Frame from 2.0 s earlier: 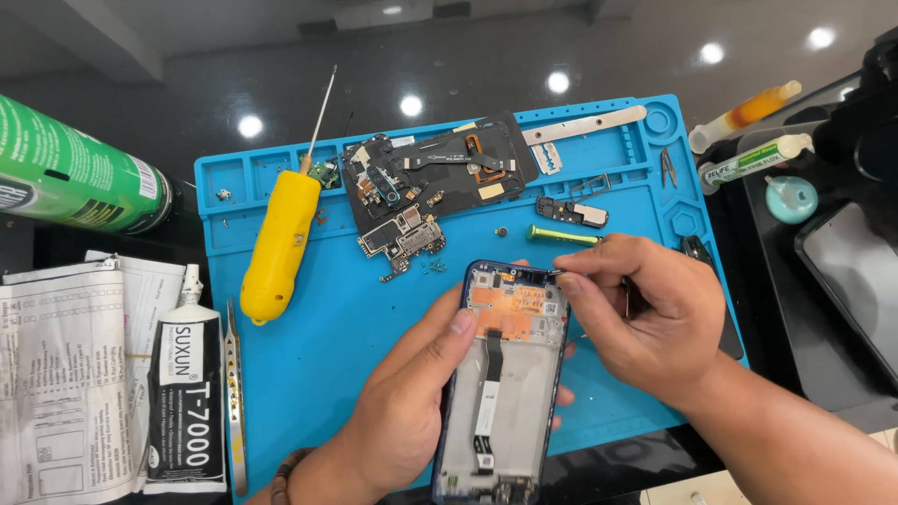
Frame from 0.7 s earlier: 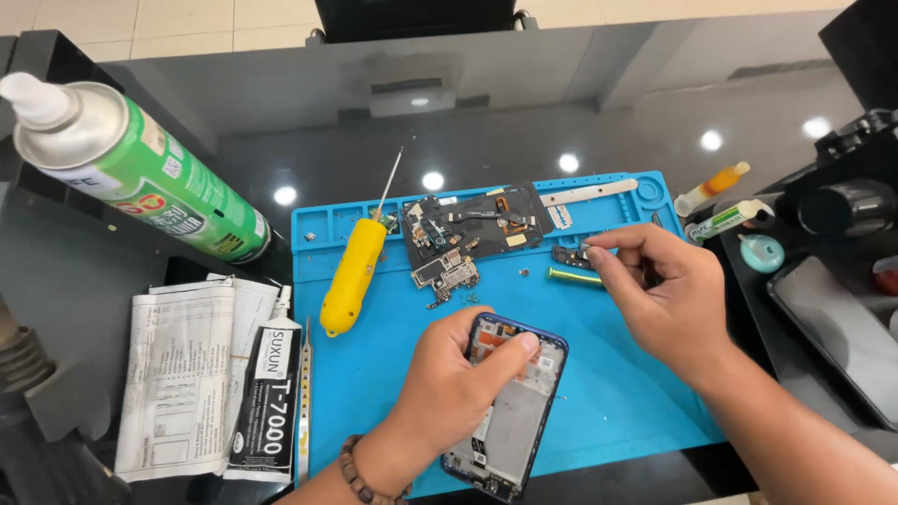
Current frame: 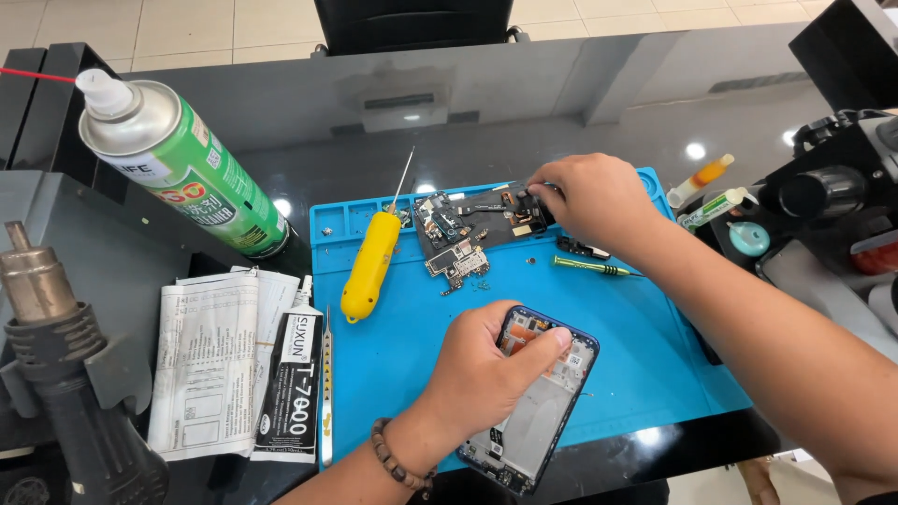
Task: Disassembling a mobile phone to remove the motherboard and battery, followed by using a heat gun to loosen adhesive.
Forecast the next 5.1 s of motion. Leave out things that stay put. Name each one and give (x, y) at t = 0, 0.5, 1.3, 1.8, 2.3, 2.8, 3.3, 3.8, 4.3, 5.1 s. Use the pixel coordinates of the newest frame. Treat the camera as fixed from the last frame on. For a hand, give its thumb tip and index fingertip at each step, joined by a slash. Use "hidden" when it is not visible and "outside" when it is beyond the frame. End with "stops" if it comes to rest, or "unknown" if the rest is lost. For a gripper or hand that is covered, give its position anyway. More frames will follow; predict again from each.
blue phone frame with screen: (526, 400) (511, 351) (512, 297) (504, 266) (480, 246) (481, 248) (479, 245) (489, 250) (487, 245) (492, 243)
small charging circuit board: (509, 478) (526, 423) (567, 341) (560, 316) (548, 290) (552, 284) (547, 284) hidden hidden (551, 297)
left hand: (565, 331)/(531, 361) (509, 276)/(514, 295) (463, 262)/(487, 250) (502, 281)/(502, 257) (481, 276)/(468, 246) (481, 277)/(460, 239) (482, 273)/(467, 239) (493, 273)/(488, 245) stops
right hand: (536, 186)/(536, 187) (555, 305)/(563, 300) (548, 296)/(533, 276) (554, 283)/(539, 239) (533, 345)/(535, 268) (531, 336)/(547, 278) (535, 321)/(545, 291) (543, 311)/(537, 301) (537, 316)/(539, 298) (566, 286)/(554, 286)

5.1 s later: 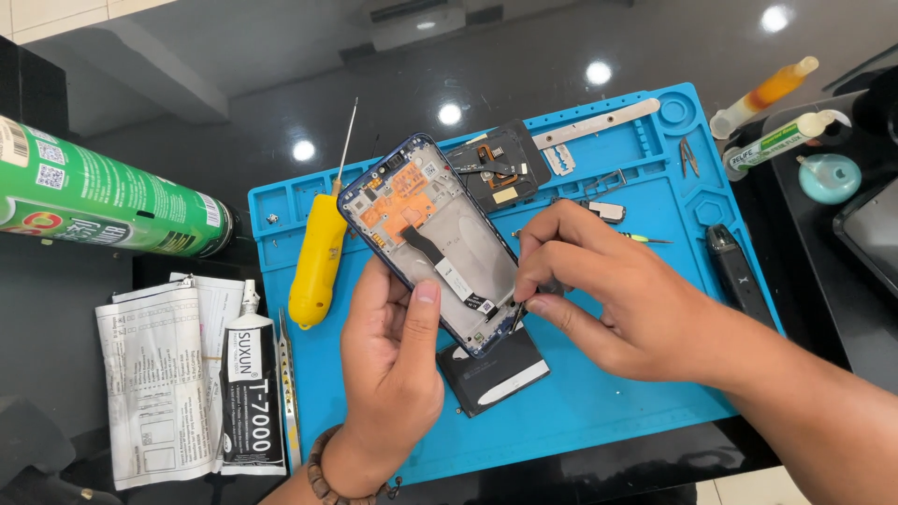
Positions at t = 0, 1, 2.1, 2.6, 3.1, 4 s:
blue phone frame with screen: (435, 245) (413, 243) (391, 257) (393, 263) (388, 276) (388, 246)
small charging circuit board: (516, 314) (535, 290) (519, 297) (524, 314) (536, 293) (568, 212)
left hand: (429, 285)/(431, 239) (410, 288)/(380, 221) (473, 313)/(321, 230) (486, 322)/(314, 229) (493, 350)/(310, 246) (416, 304)/(304, 226)
right hand: (537, 298)/(521, 298) (548, 275)/(534, 290) (521, 310)/(526, 286) (524, 322)/(505, 305) (533, 307)/(522, 282) (573, 209)/(579, 182)

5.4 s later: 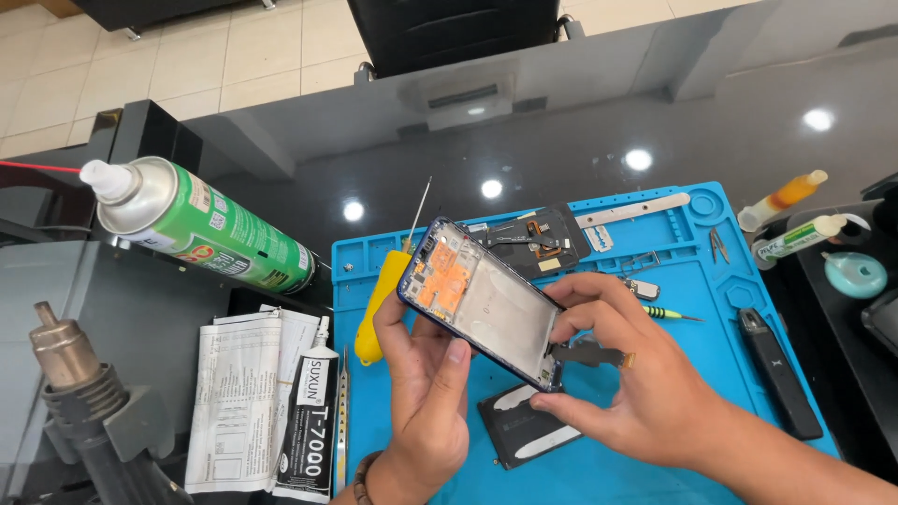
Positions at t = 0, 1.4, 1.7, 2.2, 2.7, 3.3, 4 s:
blue phone frame with screen: (481, 304) (479, 335) (426, 308) (436, 313) (503, 340) (552, 339) (488, 456)
black phone battery with white strips: (530, 422) (530, 422) (530, 422) (558, 429) (637, 218) (664, 228) (664, 228)
left hand: (457, 346)/(412, 281) (493, 365)/(397, 276) (399, 327)/(356, 247) (401, 326)/(370, 257) (455, 343)/(416, 280) (485, 331)/(468, 301) (458, 428)/(456, 420)
right hand: (535, 406)/(558, 342) (574, 424)/(534, 326) (590, 430)/(541, 305) (552, 464)/(553, 385) (620, 237)/(673, 208) (634, 413)/(624, 373) outside/(595, 394)

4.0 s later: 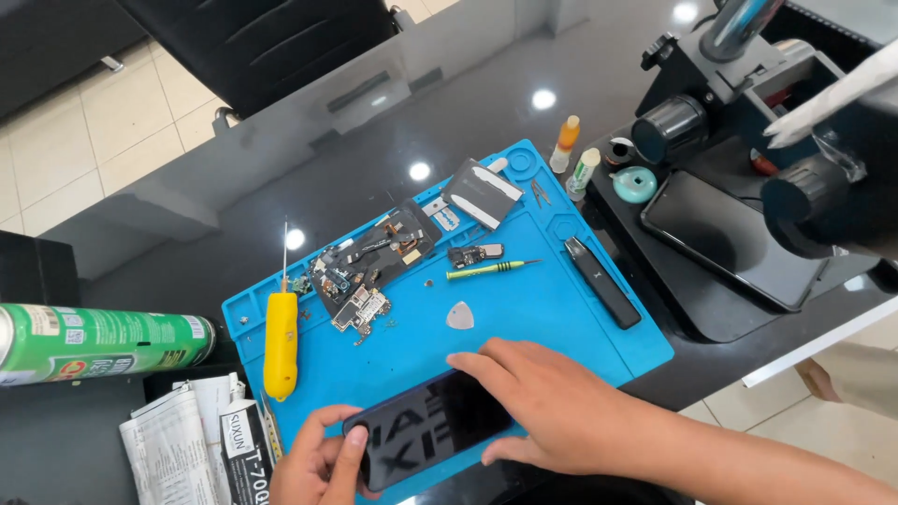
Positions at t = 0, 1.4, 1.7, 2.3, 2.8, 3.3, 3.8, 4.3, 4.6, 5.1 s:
blue phone frame with screen: (428, 429) (505, 385) (499, 379) (495, 339) (485, 352) (484, 395) (501, 403) stops
black heat gun with metal nozzle: outside outside outside outside outside outside outside outside outside (191, 356)
left hand: (364, 424)/(366, 417) (482, 435)/(447, 366) (478, 427)/(449, 366) (474, 440)/(399, 349) (459, 445)/(395, 354) (452, 435)/(446, 367) (478, 445)/(453, 375) (454, 368)/(447, 331) (128, 431)/(77, 427) (203, 420)/(136, 422)
right hand: (484, 457)/(454, 357) (536, 409)/(522, 330) (526, 417)/(503, 336) (536, 345)/(479, 338) (517, 358)/(468, 347) (514, 418)/(490, 364) outside (716, 447)/(728, 412) (677, 462)/(690, 368) (594, 443)/(576, 361)

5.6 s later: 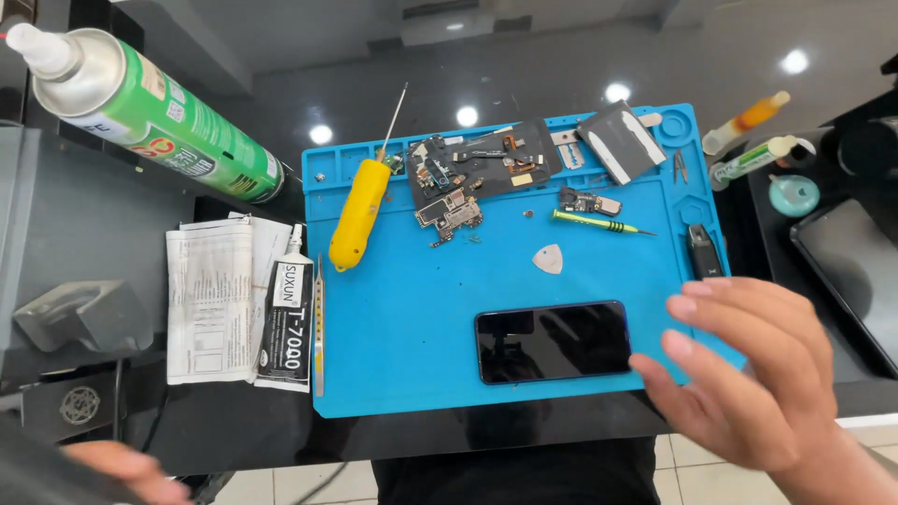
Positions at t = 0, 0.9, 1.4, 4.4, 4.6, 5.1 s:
black heat gun with metal nozzle: (42, 470) (757, 345) (740, 342) (667, 338) (621, 352) (634, 372)
left hand: (41, 469)/(122, 442) (458, 288)/(449, 292) (418, 261)/(417, 265) (125, 409)/(27, 441) (167, 427)/(61, 465) (330, 357)/(403, 289)
right hand: (625, 361)/(649, 331) (867, 433)/(778, 345) (849, 426)/(752, 348) (729, 301)/(708, 310) (676, 399)/(658, 321) (730, 433)/(678, 327)

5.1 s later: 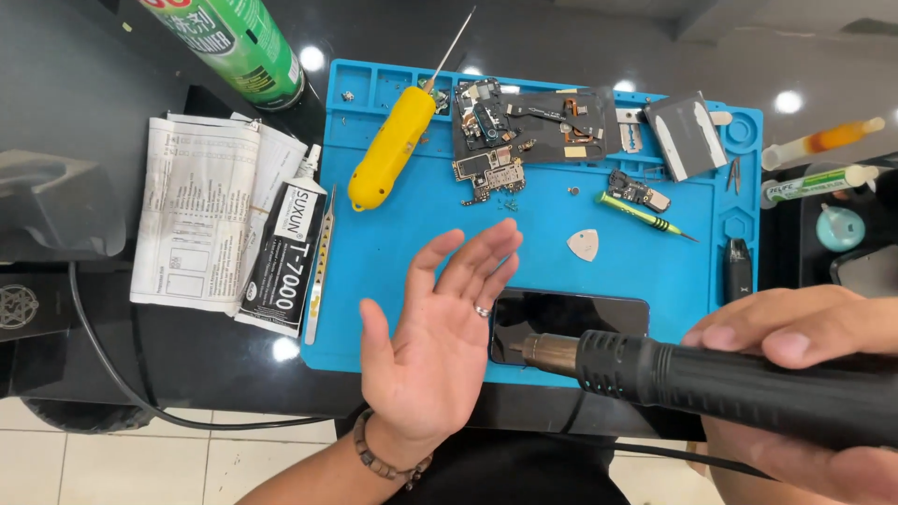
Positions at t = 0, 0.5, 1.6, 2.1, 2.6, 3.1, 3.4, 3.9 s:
black heat gun with metal nozzle: (730, 386) (712, 335) (756, 393) (838, 413) (816, 395) (842, 406) (859, 404) (859, 389)
left hand: (365, 306)/(463, 243) (403, 301)/(479, 237) (455, 301)/(504, 248) (539, 319)/(561, 267) (541, 318)/(550, 259) (548, 318)/(552, 260) stops
right hand: (892, 482)/(783, 344) (718, 339)/(723, 325) (728, 424)/(810, 353) (819, 416)/outside (872, 415)/outside outside/(854, 415) outside/(877, 414) outside/(887, 404)

